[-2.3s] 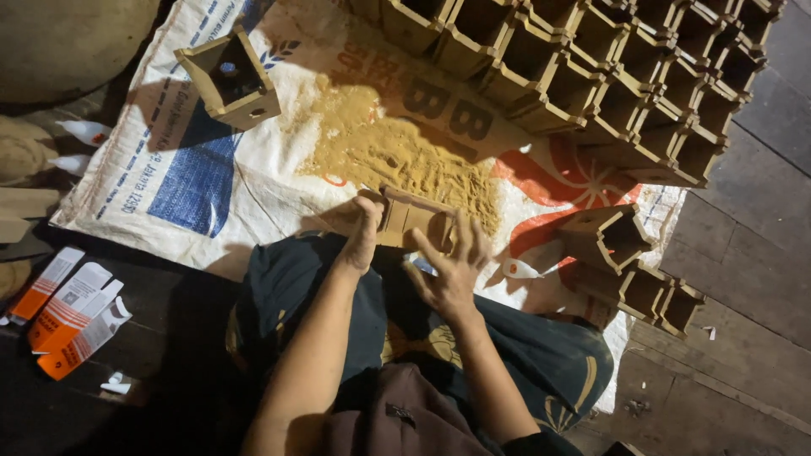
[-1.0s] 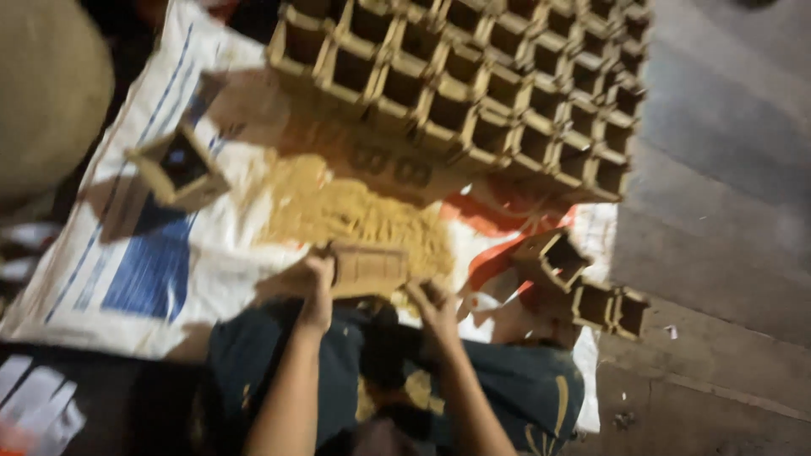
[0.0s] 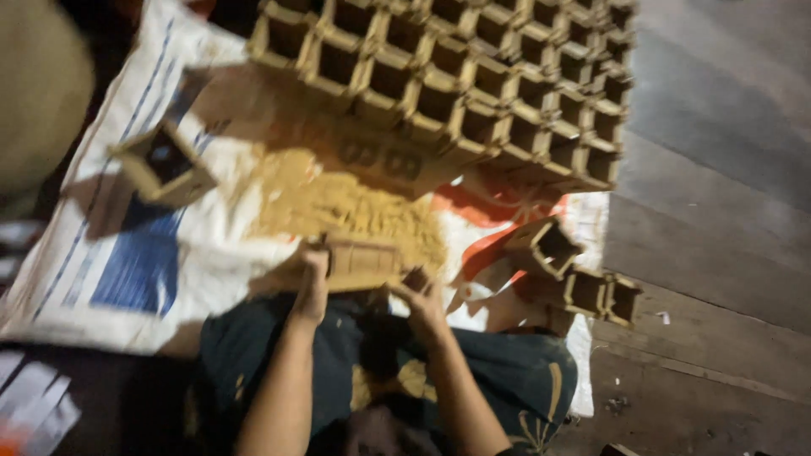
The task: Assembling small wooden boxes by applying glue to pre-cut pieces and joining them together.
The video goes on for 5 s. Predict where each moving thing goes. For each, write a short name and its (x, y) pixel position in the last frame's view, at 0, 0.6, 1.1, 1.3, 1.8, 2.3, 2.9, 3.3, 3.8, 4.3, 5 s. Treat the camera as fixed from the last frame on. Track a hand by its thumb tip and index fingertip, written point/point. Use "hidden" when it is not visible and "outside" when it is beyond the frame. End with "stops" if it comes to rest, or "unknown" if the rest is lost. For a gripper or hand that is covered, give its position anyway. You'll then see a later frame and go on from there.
left hand: (313, 251)/(326, 232) (313, 253)/(332, 240) (316, 254)/(339, 252) (314, 254)/(341, 257) (315, 255)/(339, 251) (314, 255)/(330, 242) (319, 258)/(327, 241) (314, 256)/(328, 236) (306, 249)/(328, 234) (309, 248)/(318, 225) (311, 246)/(335, 226)
right hand: (385, 284)/(399, 270) (406, 279)/(409, 281) (394, 280)/(405, 269) (392, 280)/(406, 270) (396, 282)/(408, 263) (400, 286)/(405, 288) (379, 277)/(398, 263) (363, 286)/(389, 264) (386, 280)/(402, 257) (404, 294)/(410, 287) (381, 285)/(402, 267)

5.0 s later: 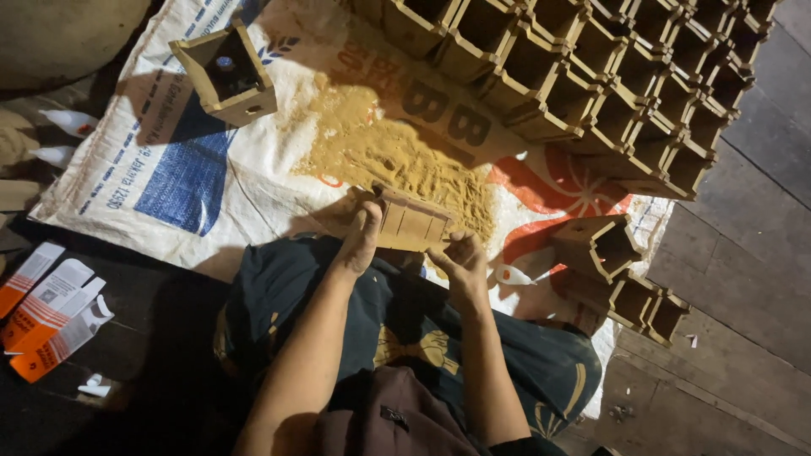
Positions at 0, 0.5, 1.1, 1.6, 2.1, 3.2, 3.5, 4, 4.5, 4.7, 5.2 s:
left hand: (370, 198)/(392, 180) (366, 197)/(384, 181) (358, 196)/(373, 184) (359, 199)/(373, 185) (368, 195)/(393, 178) (365, 199)/(389, 188) (367, 197)/(389, 183) (367, 197)/(395, 186) (359, 196)/(377, 184) (353, 194)/(383, 177) (354, 196)/(374, 188)
right hand: (429, 252)/(452, 237) (445, 252)/(462, 226) (398, 265)/(402, 246) (442, 260)/(448, 258) (427, 255)/(413, 249) (442, 258)/(443, 261) (419, 243)/(421, 249) (405, 251)/(391, 240) (416, 276)/(410, 268) (488, 285)/(519, 283) (507, 265)/(517, 264)

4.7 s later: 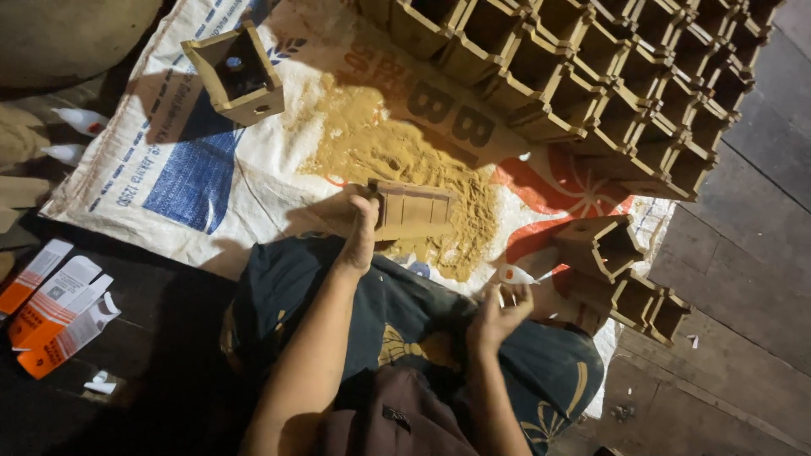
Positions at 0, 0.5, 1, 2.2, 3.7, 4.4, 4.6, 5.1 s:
small white glue bottle: (516, 275) (524, 275) (404, 262) (387, 263) (385, 264) (390, 264) (394, 264) (406, 263)
left hand: (360, 190)/(388, 174) (359, 194)/(379, 187) (355, 195)/(379, 185) (358, 197)/(382, 185) (362, 201)/(391, 194) (361, 201)/(390, 197) (359, 198)/(385, 191) (358, 196)/(383, 191)
right hand: (491, 284)/(522, 283) (510, 264)/(520, 264) (408, 271)/(420, 259) (399, 265)/(402, 256) (397, 267)/(397, 260) (400, 266)/(401, 261) (401, 265)/(404, 260) (411, 263)/(414, 259)

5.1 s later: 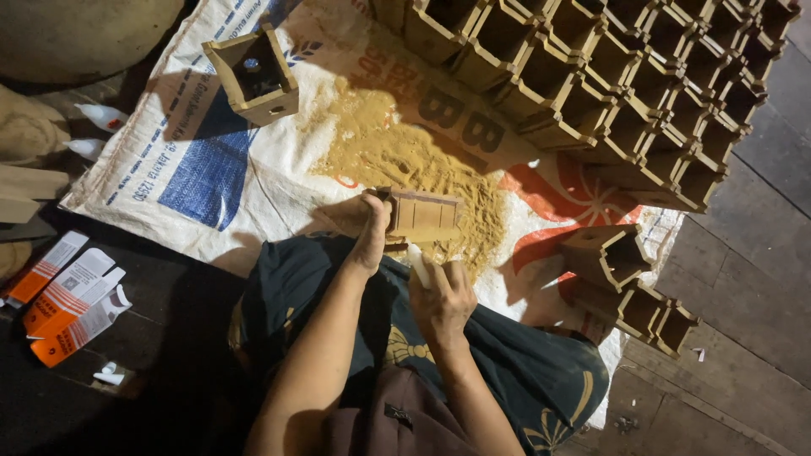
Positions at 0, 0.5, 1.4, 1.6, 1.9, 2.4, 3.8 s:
small white glue bottle: (418, 262) (426, 261) (439, 262) (442, 261) (445, 261) (451, 260) (515, 277)
left hand: (368, 196)/(392, 193) (368, 196)/(394, 189) (365, 195)/(399, 186) (368, 192)/(402, 183) (367, 189)/(398, 183) (364, 194)/(389, 191) (397, 211)/(394, 211)
right hand: (420, 264)/(423, 260) (427, 263)/(431, 259) (437, 260)/(444, 258) (440, 260)/(447, 258) (448, 261)/(451, 257) (451, 262)/(456, 256) (509, 280)/(527, 279)

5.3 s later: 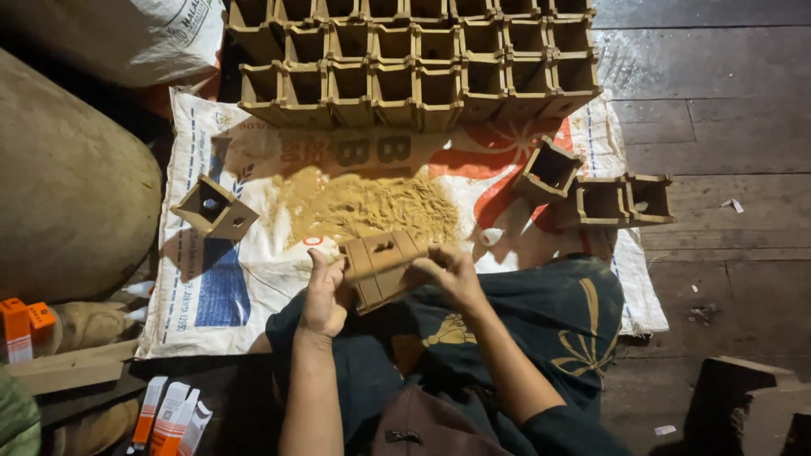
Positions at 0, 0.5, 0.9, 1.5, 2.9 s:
small wooden box: (381, 267) (379, 277) (377, 274) (355, 249) (344, 251)
left hand: (309, 249)/(365, 252) (310, 252)/(334, 294) (308, 255)/(323, 291) (358, 263)/(349, 245) (365, 274)/(317, 228)
right hand: (413, 262)/(418, 262) (424, 254)/(415, 250) (420, 255)/(414, 246) (421, 253)/(417, 242) (402, 247)/(404, 245)

